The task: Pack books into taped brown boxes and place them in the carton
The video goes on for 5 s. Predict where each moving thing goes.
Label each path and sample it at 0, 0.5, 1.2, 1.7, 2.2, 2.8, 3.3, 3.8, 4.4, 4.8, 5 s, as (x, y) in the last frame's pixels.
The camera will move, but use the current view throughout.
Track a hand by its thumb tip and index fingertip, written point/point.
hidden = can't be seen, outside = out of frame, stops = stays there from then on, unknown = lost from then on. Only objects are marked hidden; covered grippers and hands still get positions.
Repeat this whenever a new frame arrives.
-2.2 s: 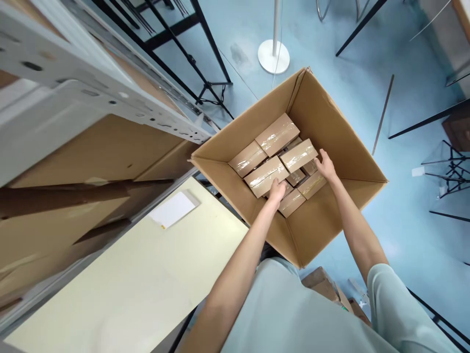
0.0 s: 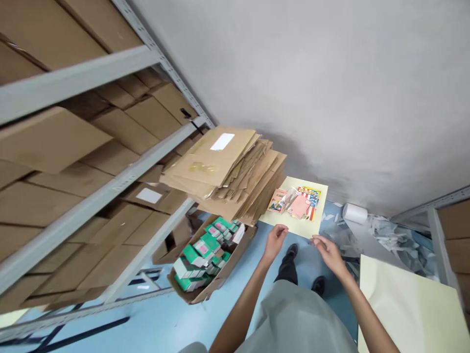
pink book in clear plastic sleeve: (298, 206) (299, 207) (308, 212) (338, 258) outside outside outside outside outside outside outside
left hand: (288, 228)/(287, 230) (284, 200)/(282, 194) (303, 206)/(301, 208) (340, 243)/(334, 244) outside/(395, 340) outside outside outside outside outside outside
right hand: (314, 240)/(310, 237) (299, 210)/(302, 211) (303, 209)/(304, 213) (342, 264)/(340, 260) outside outside outside outside outside outside outside

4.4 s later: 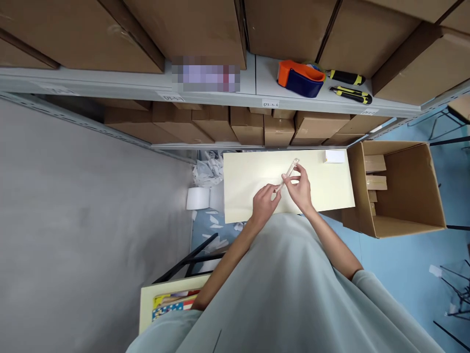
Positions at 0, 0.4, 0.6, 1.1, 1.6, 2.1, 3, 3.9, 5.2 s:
pink book in clear plastic sleeve: (287, 176) (298, 173) (300, 175) (303, 178) (298, 175) (303, 180) stops
left hand: (278, 191)/(281, 189) (286, 185)/(281, 178) (287, 177)/(286, 175) (298, 180)/(290, 177) (293, 180)/(288, 177) (303, 195)/(294, 177) (288, 187)/(284, 185) (292, 188)/(286, 182) (289, 185)/(289, 187)
right hand: (285, 175)/(293, 164) (302, 170)/(300, 162) (305, 172)/(302, 166) (308, 174)/(302, 167) (299, 180)/(296, 175) (299, 179)/(302, 181) (299, 186)/(299, 184) (306, 185)/(307, 171) (310, 182)/(304, 186)

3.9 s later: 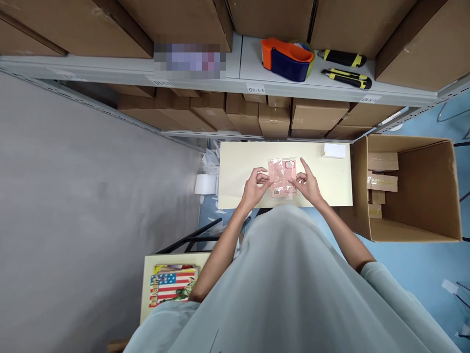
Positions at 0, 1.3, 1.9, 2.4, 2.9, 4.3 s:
pink book in clear plastic sleeve: (282, 177) (282, 175) (265, 175) (230, 158) (230, 157) (231, 155)
translucent protective wrap sheet: (234, 184) (234, 184) (234, 184) (234, 184) (234, 184) (271, 188)
left hand: (273, 180)/(268, 173) (269, 176)/(273, 179) (256, 182)/(256, 176) (221, 167)/(221, 160) (218, 166)/(217, 162) (231, 188)/(233, 188)
right hand: (289, 178)/(293, 163) (292, 176)/(289, 179) (266, 177)/(271, 175) (231, 160)/(232, 156) (235, 161)/(234, 156) (314, 188)/(313, 188)

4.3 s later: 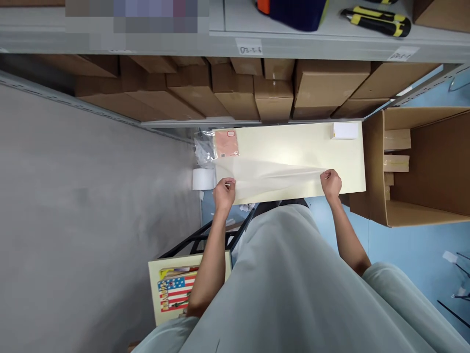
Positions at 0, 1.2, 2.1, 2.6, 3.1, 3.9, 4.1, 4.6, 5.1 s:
pink book in clear plastic sleeve: (226, 143) (226, 143) (226, 145) (227, 143) (284, 141) (344, 163) (342, 164) (345, 166) (346, 164)
translucent protective wrap sheet: (278, 178) (307, 170) (296, 173) (296, 173) (296, 173) (296, 173) (296, 170) (299, 169) (301, 168)
left hand: (232, 182)/(234, 181) (278, 177)/(279, 175) (205, 150)/(200, 151) (223, 148)/(228, 143) (283, 149)/(286, 143) (344, 161)/(339, 164) (341, 162)/(339, 165) (341, 164)/(339, 165) (343, 166)/(340, 165)
right hand: (325, 174)/(323, 175) (340, 168)/(340, 165) (233, 149)/(237, 144) (235, 144)/(236, 144) (290, 141)/(292, 142) (355, 169)/(353, 167) (356, 170)/(357, 170) (359, 168)/(360, 168) (360, 166)/(358, 171)

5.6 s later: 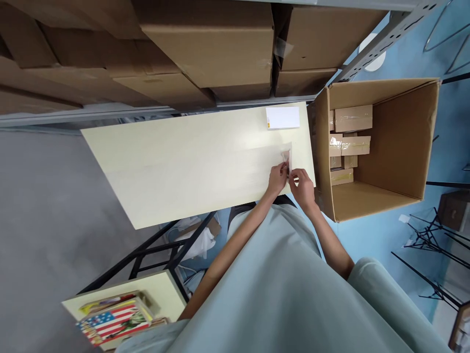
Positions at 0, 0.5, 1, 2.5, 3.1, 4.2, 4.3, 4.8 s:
pink book in clear plastic sleeve: (286, 163) (272, 161) (274, 166) (252, 171) (247, 172) (241, 176) (241, 178) (246, 175)
translucent protective wrap sheet: (246, 169) (240, 172) (244, 172) (238, 171) (235, 170) (225, 173) (223, 170) (224, 178)
left hand: (290, 166)/(289, 167) (262, 168)/(265, 175) (261, 170)/(261, 172) (237, 176)/(239, 172) (239, 179)/(239, 171) (234, 198)/(242, 187) (229, 189)/(237, 175) outside
right hand: (291, 175)/(289, 176) (268, 179)/(267, 178) (283, 166)/(285, 165) (254, 177)/(255, 170) (249, 175)/(253, 175) (250, 180)/(248, 182) (251, 170)/(248, 171) outside

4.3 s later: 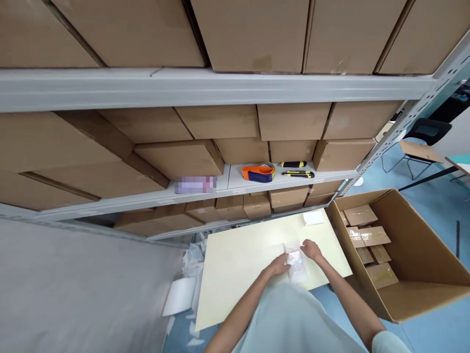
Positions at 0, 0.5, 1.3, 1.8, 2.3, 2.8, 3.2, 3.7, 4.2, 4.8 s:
translucent protective wrap sheet: (279, 257) (280, 265) (280, 265) (286, 261) (286, 261) (283, 264) (282, 265) (283, 263) (284, 264) (286, 267)
slim yellow and black utility knife: (298, 174) (291, 174) (294, 192) (292, 251) (290, 252) (288, 251) (288, 255) (290, 272) (294, 292) (308, 291)
left hand: (289, 267)/(293, 256) (288, 185)/(291, 176) (289, 213)/(292, 208) (289, 262)/(290, 264) (279, 250)/(280, 256) (280, 244)/(276, 249) (280, 246)/(278, 251) (280, 246)/(277, 251) (280, 244)/(277, 250) (280, 248)/(280, 256)
right hand: (303, 248)/(302, 248) (299, 179)/(297, 175) (299, 196)/(299, 189) (295, 254)/(295, 247) (290, 257)/(292, 251) (290, 259)/(289, 252) (292, 265)/(289, 258) (295, 282)/(292, 273) (302, 308)/(295, 293) (313, 303)/(311, 292)

